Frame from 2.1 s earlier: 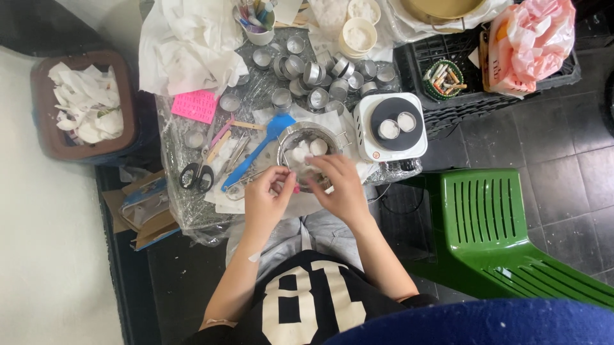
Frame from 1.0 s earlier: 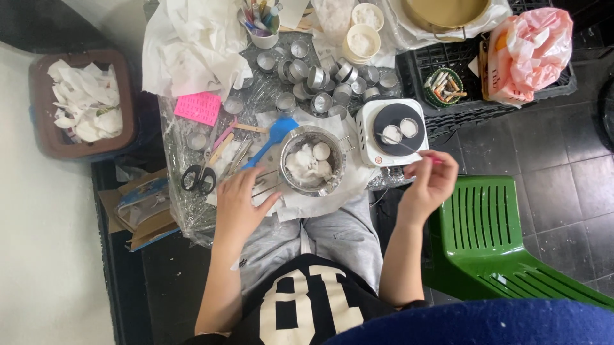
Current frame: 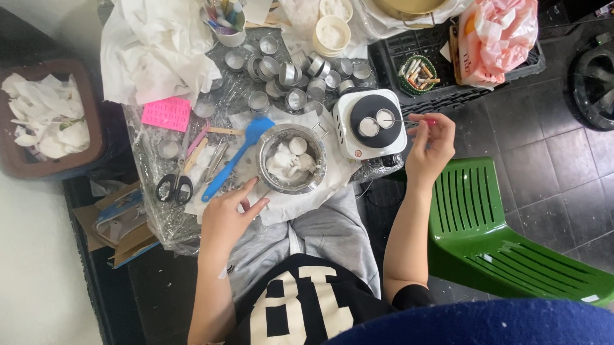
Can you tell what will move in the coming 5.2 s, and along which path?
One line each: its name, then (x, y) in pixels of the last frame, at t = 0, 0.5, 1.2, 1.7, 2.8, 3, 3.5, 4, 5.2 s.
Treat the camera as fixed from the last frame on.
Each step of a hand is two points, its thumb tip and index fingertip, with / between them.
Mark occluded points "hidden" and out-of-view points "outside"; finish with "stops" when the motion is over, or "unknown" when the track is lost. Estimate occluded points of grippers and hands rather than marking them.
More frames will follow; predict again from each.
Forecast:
pink-handled needle tool: (413, 122) (413, 120) (414, 122) (410, 122) (416, 123) (415, 124) (414, 121) (413, 122) (398, 151)
right hand: (424, 119)/(426, 115) (422, 119)/(425, 114) (424, 120)/(428, 116) (417, 120)/(421, 117) (428, 123)/(431, 119) (425, 124)/(427, 119) (422, 121)/(425, 117) (422, 122)/(424, 117) (398, 141)/(403, 141)

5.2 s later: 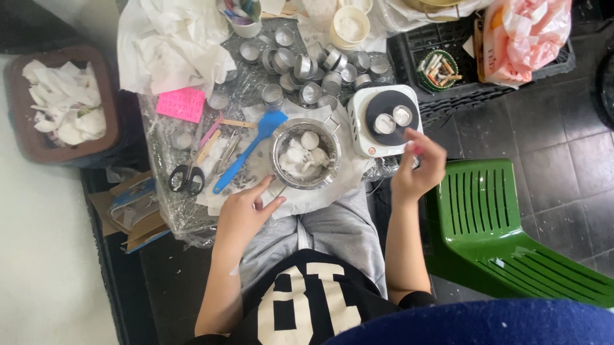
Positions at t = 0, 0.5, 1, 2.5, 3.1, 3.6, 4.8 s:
pink-handled needle tool: (414, 149) (353, 167) hidden hidden hidden hidden hidden
metal tweezers: (228, 151) (228, 151) (231, 148) (434, 131) (348, 174) (345, 174) (425, 135)
left hand: (283, 200)/(271, 176) (232, 161)/(224, 152) (230, 159)/(224, 160) (267, 197)/(256, 182) (326, 183)/(321, 169) (320, 178)/(320, 173) (284, 181)/(278, 167)
right hand: (415, 138)/(421, 138) (345, 163)/(349, 161) (348, 170)/(346, 158) (420, 131)/(426, 125) (349, 178)/(356, 171) (343, 177)/(352, 174) (419, 135)/(425, 129)

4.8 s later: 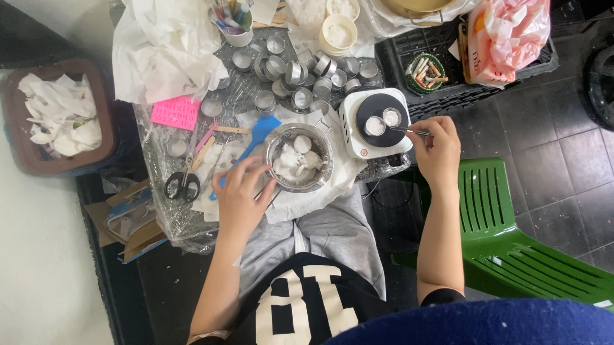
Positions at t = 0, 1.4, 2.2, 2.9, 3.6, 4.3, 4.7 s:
metal tweezers: (413, 132) (411, 129) (413, 128) (362, 147) (327, 161) (337, 155) (338, 152)
aluminium tealight cup with wax: (391, 118) (391, 118) (396, 120) (341, 138) (312, 151) (322, 143) (325, 139)
left hand: (276, 183)/(269, 169) (279, 194)/(257, 183) (283, 198)/(263, 185) (292, 195)/(278, 195) (291, 197)/(276, 196) (291, 198)/(274, 199) (290, 199)/(273, 201)
right hand: (407, 133)/(413, 127) (407, 129)/(411, 125) (410, 127)/(412, 124) (359, 148)/(363, 143) (331, 163)/(329, 158) (345, 157)/(338, 156) (345, 152)/(342, 158)

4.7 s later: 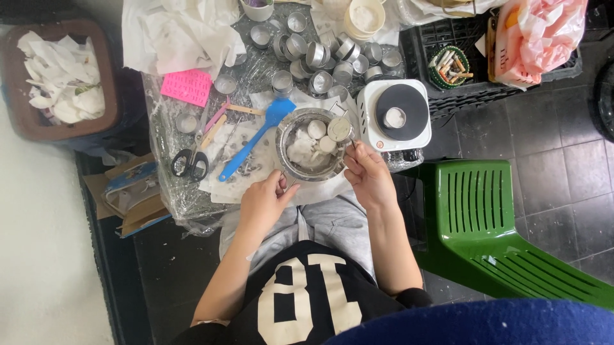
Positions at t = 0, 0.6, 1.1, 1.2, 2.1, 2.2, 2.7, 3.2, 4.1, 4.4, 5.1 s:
metal tweezers: (352, 144) (349, 143) (349, 144) (348, 143) (315, 97) (292, 78) (319, 38) (307, 55) (407, 123) (408, 132) (396, 140)
aluminium tealight cup with wax: (340, 129) (335, 128) (336, 130) (335, 129) (292, 89) (272, 72) (261, 69) stops
left hand: (298, 187)/(280, 188) (298, 187)/(281, 190) (297, 186)/(280, 190) (297, 187)/(280, 190) (296, 187)/(280, 191) (296, 187)/(280, 191) (296, 187)/(280, 191) (297, 187)/(279, 189) (295, 69)/(293, 66) (295, 61)/(291, 58) (251, 57)/(230, 45)
right hand: (359, 144)/(355, 150) (356, 144)/(353, 151) (356, 144)/(350, 151) (356, 144)/(348, 151) (312, 100)/(315, 95) (289, 79)/(293, 75) (312, 40)/(320, 35) (310, 61)/(313, 54) (404, 122)/(406, 114) (419, 141)/(422, 134) (404, 146)/(407, 139)

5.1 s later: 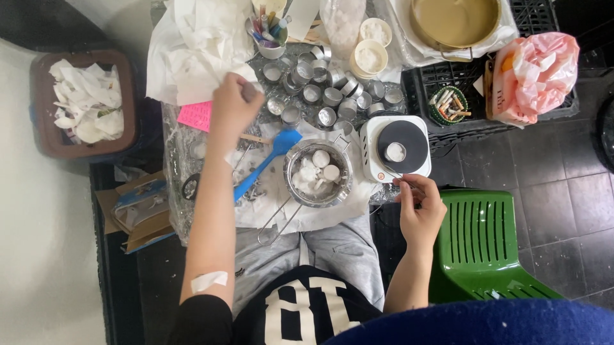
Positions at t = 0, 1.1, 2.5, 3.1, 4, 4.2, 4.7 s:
metal tweezers: (395, 176) (402, 171) (414, 183) (346, 183) hidden hidden hidden
aluminium tealight cup with wax: (248, 93) (252, 129) (264, 129) (305, 187) (287, 188) stops
left hand: (263, 96)/(245, 86) (272, 178)/(257, 153) (269, 138)/(262, 118) (305, 201)/(303, 171) (286, 197)/(284, 176) (291, 197)/(290, 178) (293, 193)/(294, 174)
right hand: (403, 182)/(406, 176) (409, 175)/(412, 172) (420, 188)/(421, 187) (348, 191)/(344, 186) (335, 199)/(345, 183) (333, 200)/(343, 192) (370, 204)/(378, 211)

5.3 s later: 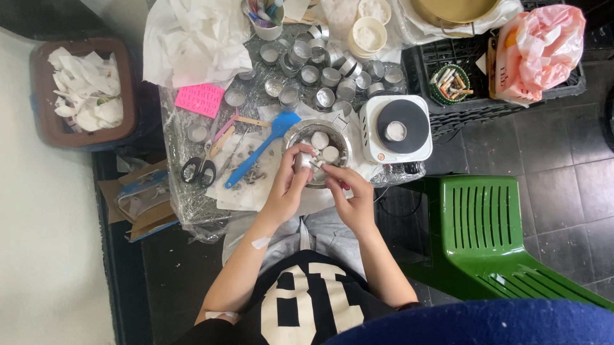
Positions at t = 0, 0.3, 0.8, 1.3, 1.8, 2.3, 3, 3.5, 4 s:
pink-handled needle tool: (328, 172) (325, 177) (325, 180) (326, 181) (326, 179) (343, 167) (330, 165) (332, 183) (341, 185)
aluminium tealight cup with wax: (304, 162) (305, 164) (308, 170) (309, 173) (312, 177) (306, 168) (306, 165) (320, 170) (323, 171)
left hand: (308, 169)/(311, 149) (308, 173)/(312, 154) (314, 179)/(315, 164) (316, 181)/(315, 165) (324, 183)/(319, 172) (317, 177)/(315, 158) (303, 170)/(313, 157) (319, 182)/(323, 155) (321, 183)/(326, 153)
right hand: (330, 179)/(325, 169) (329, 181)/(328, 178) (331, 181)/(330, 180) (331, 183)/(330, 182) (332, 181)/(332, 178) (346, 171)/(342, 160) (345, 172)/(333, 149) (331, 185)/(332, 180) (331, 180)/(334, 178)

